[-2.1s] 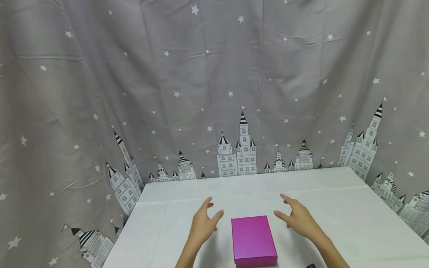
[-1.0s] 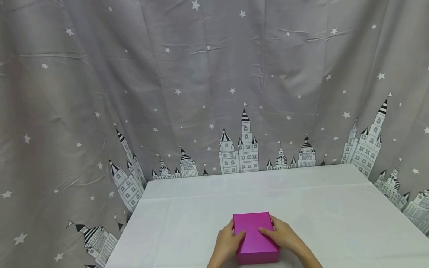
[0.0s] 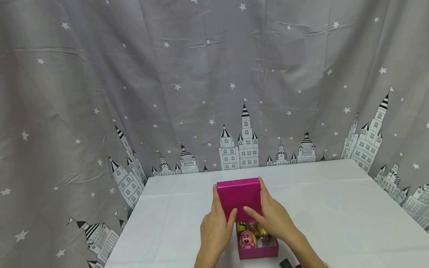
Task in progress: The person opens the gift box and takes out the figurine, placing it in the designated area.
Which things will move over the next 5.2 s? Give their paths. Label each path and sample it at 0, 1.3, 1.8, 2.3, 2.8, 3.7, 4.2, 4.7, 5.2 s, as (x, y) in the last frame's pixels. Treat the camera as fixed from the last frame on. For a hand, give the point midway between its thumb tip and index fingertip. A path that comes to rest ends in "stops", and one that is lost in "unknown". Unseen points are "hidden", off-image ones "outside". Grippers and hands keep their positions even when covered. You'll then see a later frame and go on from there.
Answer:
magenta gift box lid: (239, 199) (200, 222) (204, 233) stops
left hand: (217, 197) (180, 232) (185, 241) (185, 246) (186, 231) (236, 229) stops
right hand: (243, 193) (205, 229) (208, 243) (210, 243) unknown

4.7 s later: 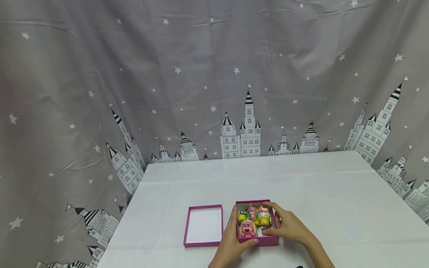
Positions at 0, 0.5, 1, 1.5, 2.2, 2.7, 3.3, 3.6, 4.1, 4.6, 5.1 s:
pink figurine in yellow and white outfit: (264, 216) (264, 216) (266, 214) (282, 200) (298, 207) (299, 208) (295, 205) stops
right hand: (254, 216) (254, 216) (255, 214) (273, 201) (288, 207) (289, 209) (287, 200) (269, 203) (252, 211) stops

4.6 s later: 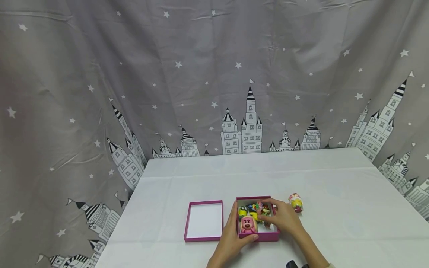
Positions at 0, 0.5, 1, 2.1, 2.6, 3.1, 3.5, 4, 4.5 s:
small pink and teal figurine: (259, 207) (260, 207) (262, 206) (318, 200) (316, 202) stops
right hand: (251, 209) (251, 209) (253, 207) (309, 201) (308, 204) (303, 198) (281, 198) (257, 210) (254, 214)

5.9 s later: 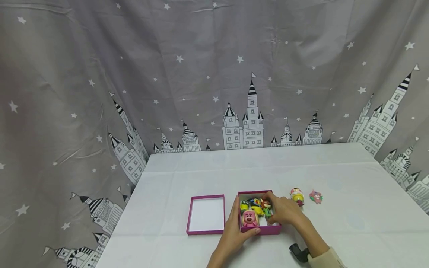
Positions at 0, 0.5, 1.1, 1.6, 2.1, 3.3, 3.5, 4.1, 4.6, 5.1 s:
fox figurine in green shirt: (267, 210) (267, 209) (267, 206) (268, 201) (293, 189) (328, 194) stops
right hand: (257, 210) (256, 210) (257, 207) (258, 201) (282, 188) (318, 196) (316, 196) (314, 195) (296, 186) (258, 204)

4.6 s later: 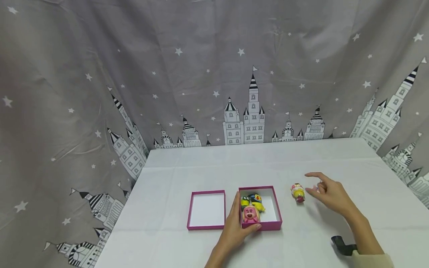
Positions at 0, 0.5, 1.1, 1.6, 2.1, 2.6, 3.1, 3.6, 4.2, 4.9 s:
pink bear figurine: (250, 214) (250, 214) (250, 214) (251, 215) (250, 215) (251, 213) (257, 202) (281, 187) (303, 193) (304, 220)
right hand: (297, 183) (258, 201) (244, 212) (243, 214) (243, 214) (244, 212) (251, 201) (275, 186) (298, 192) (297, 216)

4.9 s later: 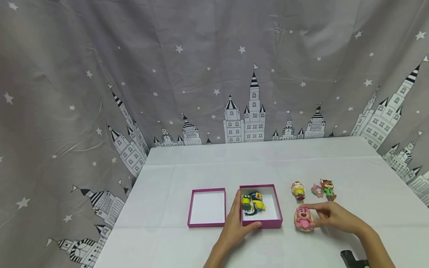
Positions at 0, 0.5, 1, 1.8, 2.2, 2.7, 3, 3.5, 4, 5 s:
right hand: (297, 214) (298, 213) (294, 202) (258, 200) (253, 201) (251, 201) (251, 202) (251, 205) (250, 205) (258, 197)

